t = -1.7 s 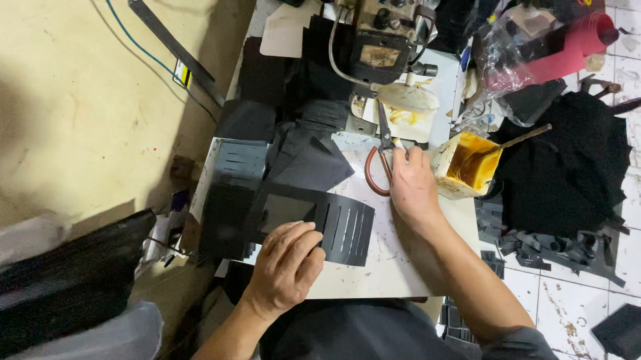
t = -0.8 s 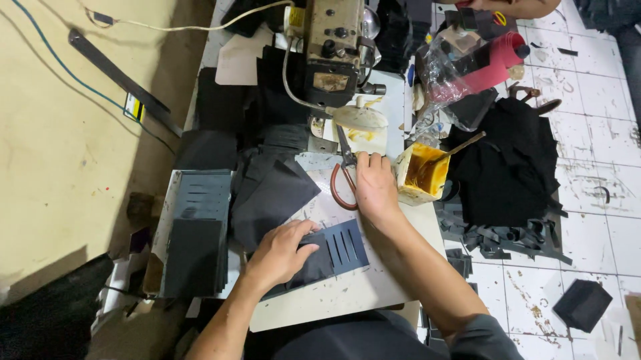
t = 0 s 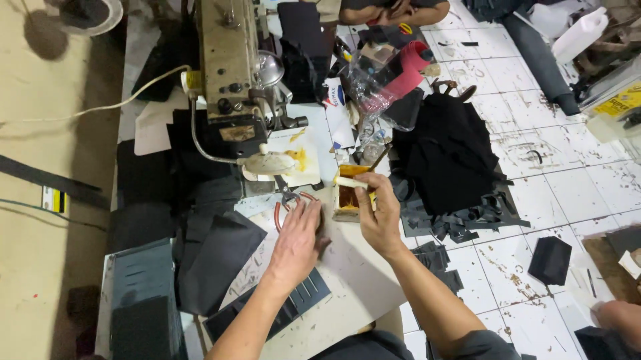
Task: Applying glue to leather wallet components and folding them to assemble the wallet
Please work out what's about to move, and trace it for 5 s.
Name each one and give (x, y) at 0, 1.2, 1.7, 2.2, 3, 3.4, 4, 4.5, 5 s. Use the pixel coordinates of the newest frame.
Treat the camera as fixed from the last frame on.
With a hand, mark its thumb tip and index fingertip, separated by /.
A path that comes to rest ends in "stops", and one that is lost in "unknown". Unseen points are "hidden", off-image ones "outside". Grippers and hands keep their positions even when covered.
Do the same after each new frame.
blue-grey slotted wallet panel: (285, 305) (285, 305) (285, 305) (285, 305) (274, 296) (268, 296) (273, 294) (268, 291) (253, 281)
small white glue applicator: (352, 183) (358, 182) (358, 183) (368, 176) (360, 176) (352, 180) (342, 182) (350, 225) (276, 249)
left hand: (327, 240)/(319, 203) (359, 228)/(336, 160) (330, 223)/(323, 180) (326, 222)/(301, 178) (254, 281)/(251, 266) (251, 293)/(244, 274) (268, 305)/(250, 276) (261, 286)/(253, 277) (271, 279)/(253, 257)
right hand: (360, 186)/(357, 180) (370, 181)/(368, 174) (372, 180)/(368, 175) (380, 175)/(376, 162) (377, 178)/(366, 170) (358, 183)/(356, 169) (343, 180)/(337, 173) (356, 217)/(345, 212) (283, 245)/(270, 238)

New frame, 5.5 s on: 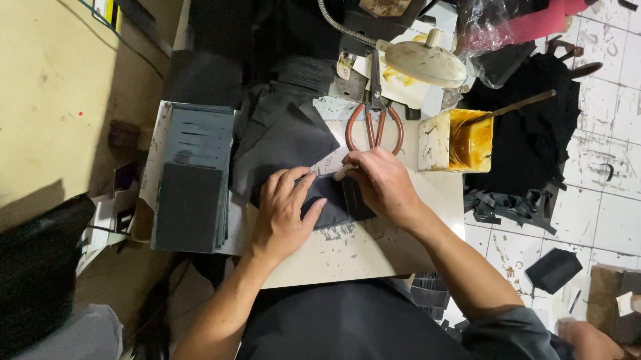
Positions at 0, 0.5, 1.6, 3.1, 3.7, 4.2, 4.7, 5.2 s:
blue-grey slotted wallet panel: (329, 200) (327, 200) (326, 201) (325, 199) (326, 198) (324, 203) (334, 217) (351, 211)
small white glue applicator: (346, 171) (345, 178) (341, 181) (340, 189) (345, 210) (468, 168) (460, 149) (446, 209)
left hand: (326, 199)/(317, 174) (326, 199)/(317, 174) (324, 201)/(317, 175) (324, 200)/(317, 174) (323, 199)/(315, 173) (321, 206)/(311, 187) (326, 228)/(318, 204) (324, 186)/(323, 157)
right hand: (349, 169)/(347, 158) (346, 175)/(344, 165) (349, 176)/(336, 170) (345, 186)/(336, 177) (353, 210)/(342, 204) (478, 173)/(485, 163) (465, 151)/(464, 140) (463, 213)/(455, 196)

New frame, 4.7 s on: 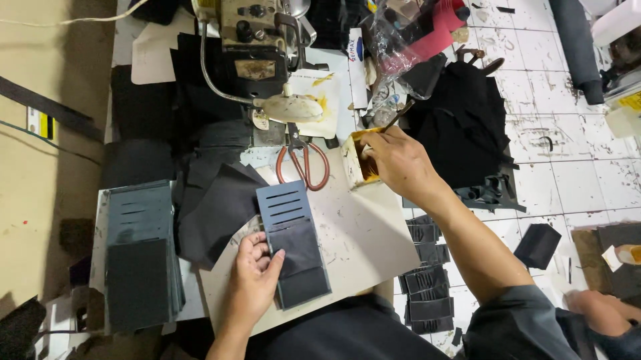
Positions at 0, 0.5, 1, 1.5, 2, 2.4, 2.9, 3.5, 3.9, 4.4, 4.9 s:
blue-grey slotted wallet panel: (293, 243) (306, 232) (305, 234) (305, 233) (307, 233) (315, 236) (310, 230) (314, 232) (309, 239) (308, 244) (307, 227)
small white glue applicator: (367, 151) (366, 207) (317, 207) (327, 227) (336, 242) (300, 231) (280, 234) (307, 234) (301, 146) (288, 147) (290, 147)
black fabric lining piece: (224, 212) (224, 212) (224, 212) (224, 212) (224, 212) (224, 212) (224, 212) (224, 212) (224, 212) (224, 212) (222, 199)
left hand: (281, 257)/(269, 236) (263, 219)/(253, 193) (266, 212)/(256, 182) (267, 213)/(255, 181) (267, 214)/(254, 182) (266, 214)/(255, 184) (265, 216)/(253, 185) (265, 214)/(254, 183) (265, 219)/(256, 188) (265, 221)/(255, 191) (231, 206)/(218, 186)
right hand: (372, 151)/(366, 142) (379, 207)/(366, 194) (320, 204)/(315, 196) (335, 229)/(319, 220) (334, 238)/(323, 234) (303, 228)/(292, 225) (278, 233)/(273, 232) (314, 237)/(308, 233) (312, 162)/(302, 153) (289, 169)/(286, 162) (313, 177)/(306, 170)

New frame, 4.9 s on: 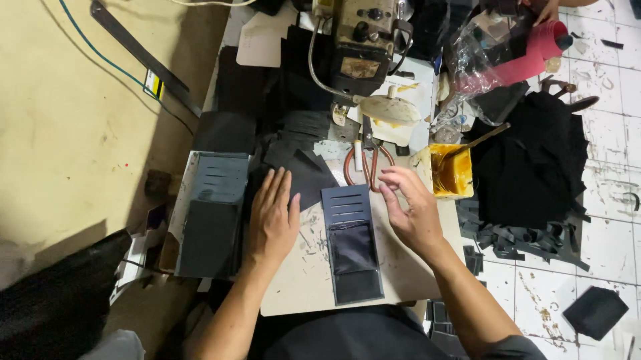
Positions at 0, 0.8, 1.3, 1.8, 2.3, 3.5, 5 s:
blue-grey slotted wallet panel: (352, 244) (352, 244) (352, 244) (352, 244) (352, 244) (352, 244) (343, 218)
black fabric lining piece: (290, 185) (369, 277) (360, 264) (355, 257) (355, 255) (356, 262) (349, 268)
left hand: (297, 193)/(290, 172) (357, 284)/(366, 282) (341, 242)/(334, 251) (338, 235)/(327, 248) (337, 234)/(326, 247) (351, 262)/(339, 235) (317, 236)/(328, 218)
right hand: (382, 183)/(378, 175) (386, 263)/(408, 210) (372, 228)/(396, 191) (364, 222)/(384, 189) (363, 222)/(389, 187) (366, 226)/(390, 188) (327, 233)/(335, 199)

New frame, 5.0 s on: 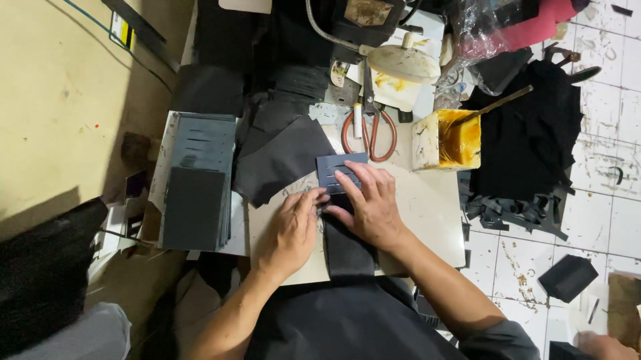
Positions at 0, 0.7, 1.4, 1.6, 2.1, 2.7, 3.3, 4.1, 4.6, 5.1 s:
blue-grey slotted wallet panel: (340, 190) (343, 194) (352, 208) (345, 193) (345, 193) (349, 203) (331, 216) (339, 216) (339, 215) (346, 207)
small white glue applicator: (358, 120) (358, 120) (358, 120) (358, 120) (358, 120) (358, 120) (358, 120) (364, 109) (487, 134) (458, 125)
black fabric lining piece: (350, 245) (354, 236) (363, 260) (363, 272) (363, 272) (358, 271) (321, 312) (297, 230) (329, 213) (344, 207)
left hand: (314, 209)/(327, 190) (388, 267)/(372, 224) (371, 308)/(368, 311) (314, 277)/(321, 282) (320, 230)/(308, 203) (353, 207)/(333, 184) (323, 222)/(322, 185) (339, 205)/(347, 181) (332, 205)/(342, 183) (332, 201)/(337, 174)
right hand: (324, 205)/(335, 169) (362, 192)/(359, 148) (300, 188)/(294, 145) (294, 213)/(295, 164) (453, 187)/(418, 148) (378, 213)/(392, 185) (400, 188)/(416, 159) (355, 138)/(360, 118) (483, 144)/(494, 121) (457, 132)/(458, 116)

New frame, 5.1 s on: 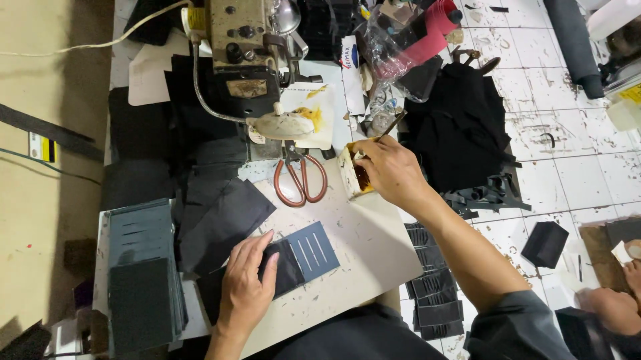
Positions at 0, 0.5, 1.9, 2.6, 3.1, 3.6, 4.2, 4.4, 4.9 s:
blue-grey slotted wallet panel: (288, 260) (286, 260) (281, 258) (283, 260) (282, 258) (282, 259) (288, 265) (300, 270) (284, 246)
small white glue applicator: (359, 157) (366, 176) (290, 262) (278, 238) (280, 242) (289, 281) (364, 182) (364, 162) (367, 166)
black fabric lining piece: (252, 279) (238, 284) (220, 284) (221, 290) (218, 286) (221, 285) (233, 302) (250, 308) (284, 289)
left hand: (275, 258)/(271, 232) (274, 257)/(265, 233) (282, 254)/(271, 234) (282, 255)/(272, 236) (281, 255)/(270, 235) (281, 254)/(271, 236) (281, 263)/(270, 248) (287, 279)/(279, 253) (273, 254)/(252, 228)
right hand: (362, 162)/(357, 149) (378, 179)/(369, 164) (307, 258)/(296, 251) (292, 232)/(281, 225) (297, 237)/(285, 231) (303, 274)/(295, 271) (372, 180)/(375, 168) (374, 164)/(369, 149) (380, 164)/(372, 154)

